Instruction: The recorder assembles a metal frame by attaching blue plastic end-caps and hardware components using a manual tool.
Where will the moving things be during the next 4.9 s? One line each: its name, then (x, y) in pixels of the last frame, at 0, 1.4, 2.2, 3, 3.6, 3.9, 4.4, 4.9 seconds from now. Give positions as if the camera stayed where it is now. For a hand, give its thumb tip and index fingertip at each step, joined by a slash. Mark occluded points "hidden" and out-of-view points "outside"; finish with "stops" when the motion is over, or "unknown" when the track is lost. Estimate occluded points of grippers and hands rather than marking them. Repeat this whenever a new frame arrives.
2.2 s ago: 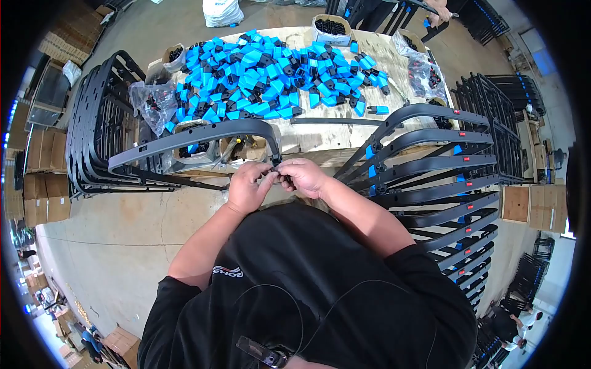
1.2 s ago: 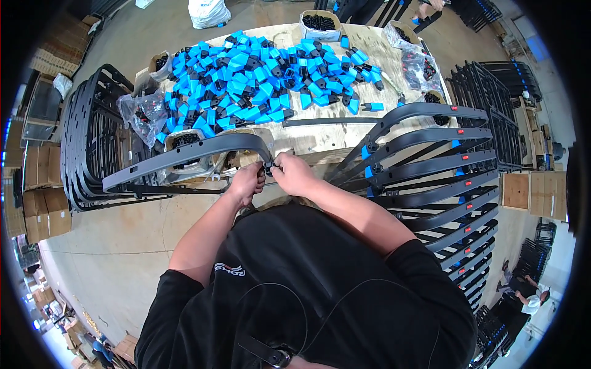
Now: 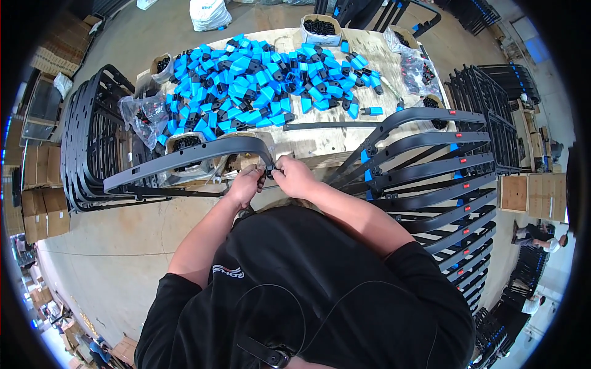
left hand: (261, 167)/(264, 174) (262, 164)/(264, 174) (262, 168)/(262, 175) (256, 168)/(256, 165) (263, 166)/(267, 174) (263, 170)/(264, 172) (230, 207)/(228, 206) (152, 199)/(152, 200)
right hand: (274, 173)/(281, 170) (274, 172)/(281, 170) (274, 173)/(281, 170) (274, 173)/(281, 170) (275, 172)/(281, 169) (274, 172)/(281, 170) (284, 183)/(283, 185) (241, 207)/(237, 207)

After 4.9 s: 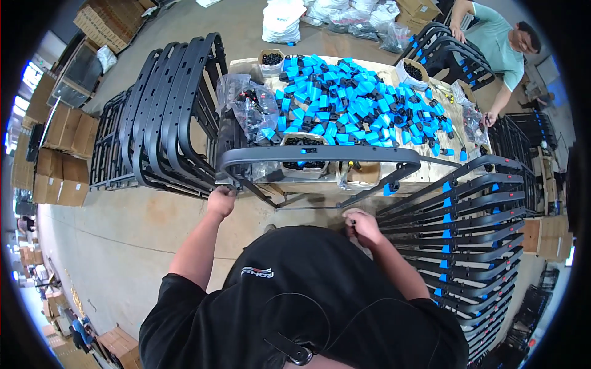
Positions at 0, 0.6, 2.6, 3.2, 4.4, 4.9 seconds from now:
blue and black plastic end-cap: hidden hidden (245, 212) (252, 202) (248, 197) (246, 197)
small black bolt: hidden hidden (232, 210) (232, 194) (235, 189) (236, 188)
left hand: (235, 193)/(231, 194) (273, 213)/(272, 212) (228, 210)/(230, 203) (230, 188)/(231, 189) stops
right hand: (349, 216)/(345, 216) (316, 222)/(313, 222) (242, 205)/(228, 206) (243, 211)/(253, 209) (240, 208)/(251, 199) (238, 206)/(248, 199)

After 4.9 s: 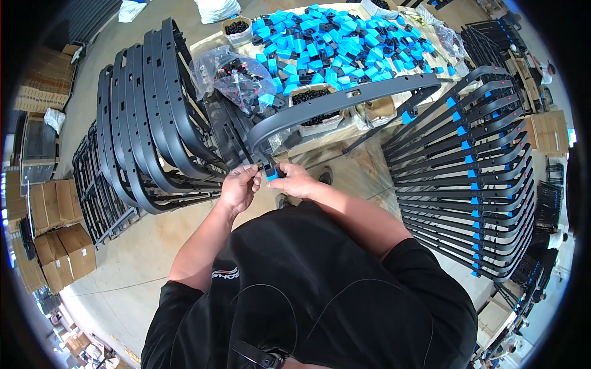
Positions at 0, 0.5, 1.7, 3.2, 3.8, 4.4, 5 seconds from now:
left hand: (256, 167)/(258, 171) (257, 160)/(260, 168) (270, 188)/(257, 169) (265, 170)/(258, 175) stops
right hand: (268, 186)/(272, 175) (270, 183)/(272, 176) (272, 182)/(273, 178) (274, 164)/(273, 160) (271, 156)/(275, 168) (273, 154)/(273, 160) (273, 150)/(272, 163)

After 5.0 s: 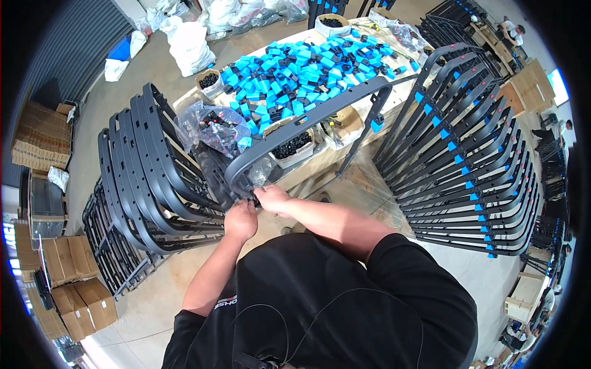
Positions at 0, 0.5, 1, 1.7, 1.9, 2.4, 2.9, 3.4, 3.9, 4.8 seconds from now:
silver ratchet wrench: hidden hidden (343, 134) (322, 182) (320, 195) (321, 207) (329, 211) (329, 213) (294, 201) (275, 222)
yellow-handled T hex key: hidden hidden (340, 127) (262, 213) (244, 229) (235, 211) stops
left hand: (253, 202)/(249, 208) (251, 205)/(247, 209) (263, 216)/(263, 220) (271, 213)/(267, 208) (238, 225)/(240, 222) (238, 203)/(235, 205) (238, 204)/(238, 207) (240, 205)/(239, 206) (240, 203)/(238, 201) (243, 201)/(242, 204)
right hand: (258, 185)/(260, 197) (328, 129)/(332, 127) (345, 141)/(346, 140) (330, 199)/(325, 178) (325, 206)/(322, 196) (323, 220)/(323, 215) (331, 224)/(333, 219) (331, 225)/(335, 221) (294, 210)/(296, 207) (261, 214)/(264, 216)

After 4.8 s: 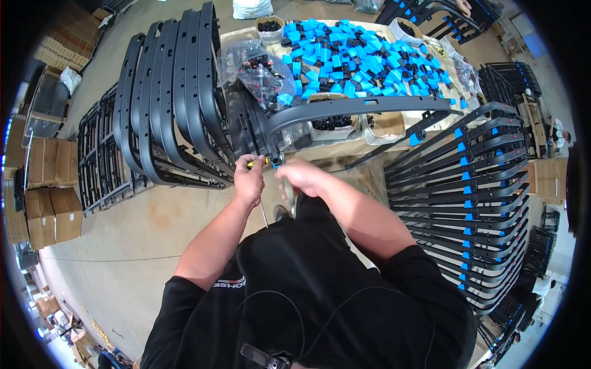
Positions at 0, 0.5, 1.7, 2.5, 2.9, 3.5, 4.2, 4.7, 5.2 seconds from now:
silver ratchet wrench: (288, 190) (286, 193) (289, 167) (288, 192) (288, 193) (287, 174) (289, 178) (289, 175) (348, 174)
yellow-handled T hex key: (253, 164) (253, 165) (258, 163) (251, 165) (252, 164) (254, 164) (254, 169) (255, 169) (249, 181)
left hand: (263, 156)/(260, 159) (263, 157)/(260, 159) (264, 157)/(260, 159) (262, 158)/(258, 161) (264, 155)/(260, 159) (262, 158)/(259, 161) (274, 179)/(264, 176) (275, 176)/(270, 178) (263, 182)/(257, 182)
right hand: (277, 176)/(279, 180) (281, 171)/(282, 174) (283, 176)/(287, 176) (283, 186)/(285, 188) (285, 183)/(287, 184) (281, 185)/(288, 178) (281, 195)/(290, 183) (284, 186)/(289, 182) (341, 186)/(341, 182)

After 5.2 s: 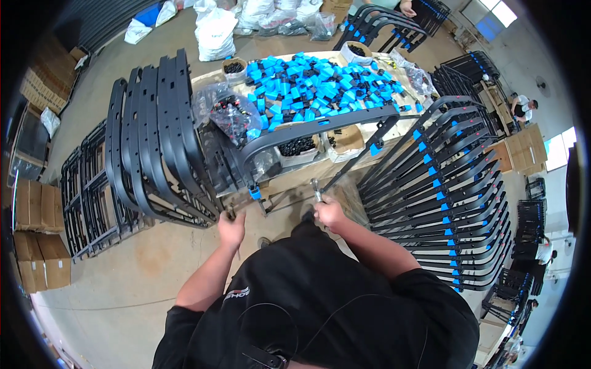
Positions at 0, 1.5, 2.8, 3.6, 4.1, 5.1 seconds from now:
silver ratchet wrench: (318, 192) (367, 167) (382, 171) (379, 155) (367, 163) (382, 171)
yellow-handled T hex key: (230, 212) (380, 144) stops
left hand: (243, 212)/(237, 212) (376, 159)/(365, 151) (383, 159)/(381, 164) (386, 154)/(387, 159) (370, 170)/(367, 170) (380, 159)/(380, 162)
right hand: (314, 203)/(313, 201) (384, 139)/(378, 143) (379, 141)/(377, 146) stops

